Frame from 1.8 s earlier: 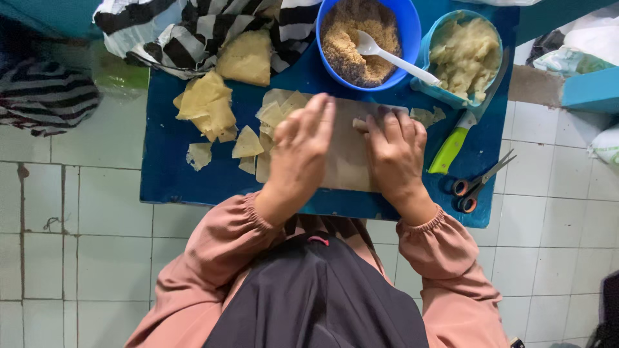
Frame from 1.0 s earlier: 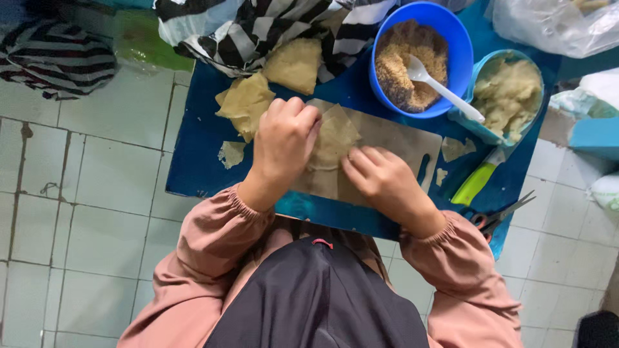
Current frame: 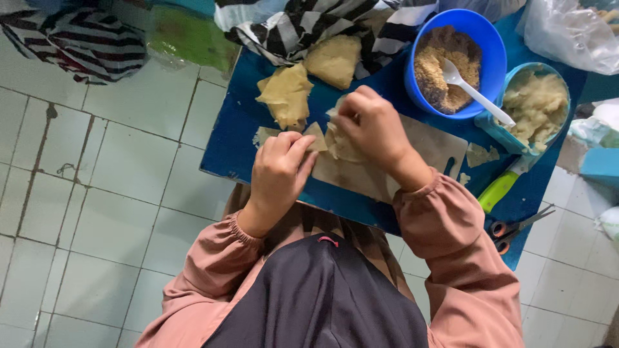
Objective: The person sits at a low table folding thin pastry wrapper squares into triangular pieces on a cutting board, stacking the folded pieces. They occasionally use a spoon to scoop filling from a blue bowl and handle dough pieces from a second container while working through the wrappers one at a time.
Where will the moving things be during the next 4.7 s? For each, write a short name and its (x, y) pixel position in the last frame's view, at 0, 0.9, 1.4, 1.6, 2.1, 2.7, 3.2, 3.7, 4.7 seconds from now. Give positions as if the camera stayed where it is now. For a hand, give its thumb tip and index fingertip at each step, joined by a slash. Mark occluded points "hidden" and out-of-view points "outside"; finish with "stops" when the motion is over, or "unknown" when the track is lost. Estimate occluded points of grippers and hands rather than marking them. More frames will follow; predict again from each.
dab of pale dough paste: hidden hidden hidden hidden (435, 142) (372, 122) hidden hidden hidden
left hand: (313, 155)/(313, 141) (300, 156)/(303, 149) (304, 144)/(306, 136) (304, 140)/(306, 132) (347, 167)/(358, 148) (355, 161)/(360, 134) (357, 162)/(361, 133) (357, 165)/(362, 136) (357, 118)/(350, 116)
right hand: (336, 117)/(343, 113) (520, 152)/(536, 118) (522, 143)/(532, 128) (528, 140)/(534, 128) (455, 174)/(441, 149) (406, 148)/(400, 121) (407, 131)/(380, 101) (449, 149)/(443, 122) (388, 156)/(377, 136)

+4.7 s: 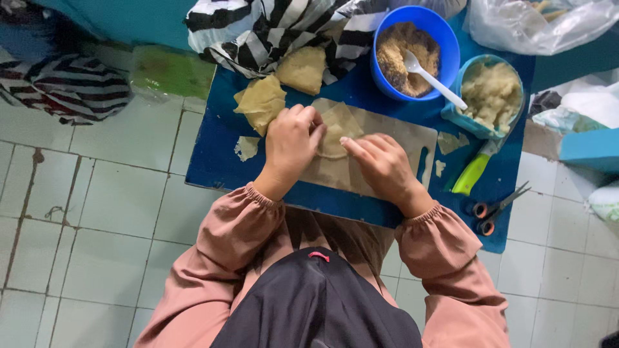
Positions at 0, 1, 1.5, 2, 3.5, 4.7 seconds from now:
white plastic spoon: (433, 81) (433, 81) (433, 81) (433, 81) (442, 174) (443, 165)
thin pastry wrapper wedge: (334, 135) (390, 171) (390, 171) (391, 180) (383, 174) (389, 176)
small torn wrapper scrap: (247, 148) (245, 144) (325, 189) hidden hidden hidden
left hand: (324, 126)/(317, 125) (244, 153)/(234, 134) (319, 187)/(320, 178) (377, 179)/(382, 172) (367, 179)/(369, 157) (375, 173)/(377, 164)
right hand: (357, 157)/(343, 139) (405, 184)/(439, 162) (336, 196)/(373, 152) (415, 170)/(446, 150) (473, 176)/(488, 154) (481, 174)/(496, 155)

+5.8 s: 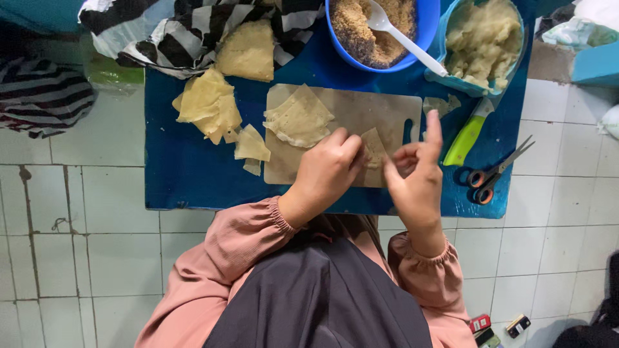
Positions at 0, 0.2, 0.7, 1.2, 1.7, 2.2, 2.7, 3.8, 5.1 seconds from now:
left hand: (364, 156)/(355, 150) (365, 159)/(356, 154) (363, 156)/(366, 145) (346, 168)/(354, 158) (347, 167)/(360, 156) (355, 153)/(357, 146) (355, 152)/(351, 144) (350, 153)/(354, 148) (212, 113)/(206, 111)
right hand: (385, 159)/(434, 114) (388, 164)/(434, 116) (374, 156)/(413, 113) (369, 158)/(392, 132) (377, 163)/(390, 139) (371, 152)/(417, 113) (371, 151)/(397, 111) (366, 159)/(388, 129) (500, 0)/outside

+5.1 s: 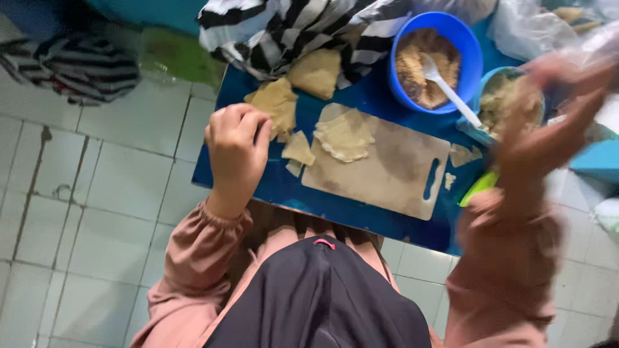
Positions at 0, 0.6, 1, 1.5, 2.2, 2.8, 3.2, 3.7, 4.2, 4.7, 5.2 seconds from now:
thin pastry wrapper wedge: hidden (334, 138) (340, 144) (387, 170) (393, 183) (393, 183) (393, 183) (393, 183) (408, 187) (406, 184) (396, 182)
triangular wrapper scrap: (298, 149) hidden hidden hidden (313, 157) (318, 154) (336, 155) (372, 202) (380, 195) (387, 187) (387, 188)
pale curled wrapper scrap: hidden hidden hidden hidden hidden (314, 146) (295, 144) (286, 140) stops
left hand: (271, 124)/(267, 121) (319, 142)/(324, 132) (328, 131)/(331, 128) (325, 129)/(330, 126) (311, 162)/(317, 142) (313, 151)/(317, 146) (288, 154)/(302, 129) (368, 198)/(365, 192) (368, 182)/(371, 178) (365, 181)/(371, 174) (374, 180)/(366, 168)
right hand: (529, 90)/(539, 76) (351, 145)/(364, 101) (356, 169)/(342, 142) (386, 195)/(373, 174) (322, 160)/(359, 118) (322, 168)/(354, 134) (345, 157)/(377, 118) (382, 200)/(416, 163) (478, 181)/(490, 164) (473, 179)/(478, 170) (410, 192)/(399, 160)

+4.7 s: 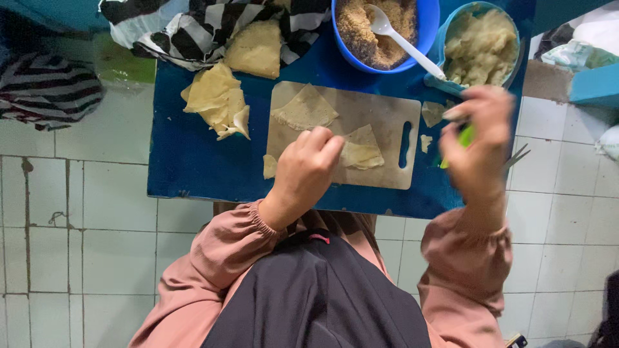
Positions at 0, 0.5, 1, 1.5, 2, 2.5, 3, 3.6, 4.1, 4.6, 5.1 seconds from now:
white plastic spoon: (404, 43) (404, 43) (404, 43) (409, 43) (427, 29) (439, 112) (380, 171) hidden hidden hidden hidden
left hand: (336, 152)/(340, 144) (348, 149)/(337, 139) (343, 145)/(337, 132) (346, 142)/(348, 134) (350, 151)/(348, 139) (349, 150)/(342, 144) (347, 152)/(340, 146) (353, 156)/(353, 152) (349, 161)/(355, 157) stops
right hand: (452, 129)/(455, 118) (388, 155)/(370, 123) (454, 123)/(466, 67) (443, 46)/(447, 39) outside/(439, 17) (488, 102)/(462, 109) (394, 190)/(396, 187) unknown

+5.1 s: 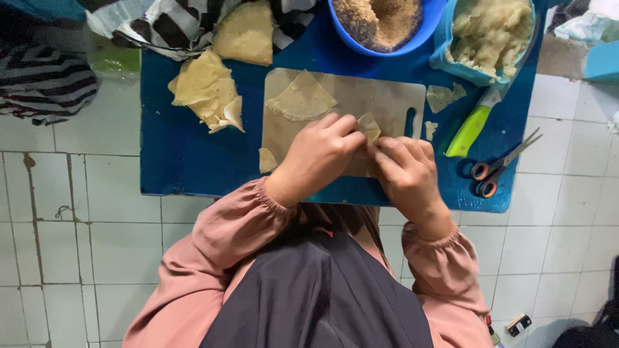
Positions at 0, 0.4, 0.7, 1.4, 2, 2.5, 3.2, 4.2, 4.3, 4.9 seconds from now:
left hand: (352, 150)/(355, 145) (348, 157)/(357, 146) (351, 157)/(366, 144) (354, 138)/(355, 133) (353, 127)/(349, 121) (346, 135)/(349, 125) (349, 138)/(353, 123) (197, 102)/(181, 67) (190, 97)/(180, 77) (201, 68)/(185, 46)
right hand: (374, 163)/(372, 149) (383, 145)/(390, 136) (381, 148)/(390, 140) (372, 145)/(378, 141) (377, 133)/(383, 129) (375, 138)/(378, 133) (375, 135)/(376, 120) outside outside (218, 90)/(193, 58)

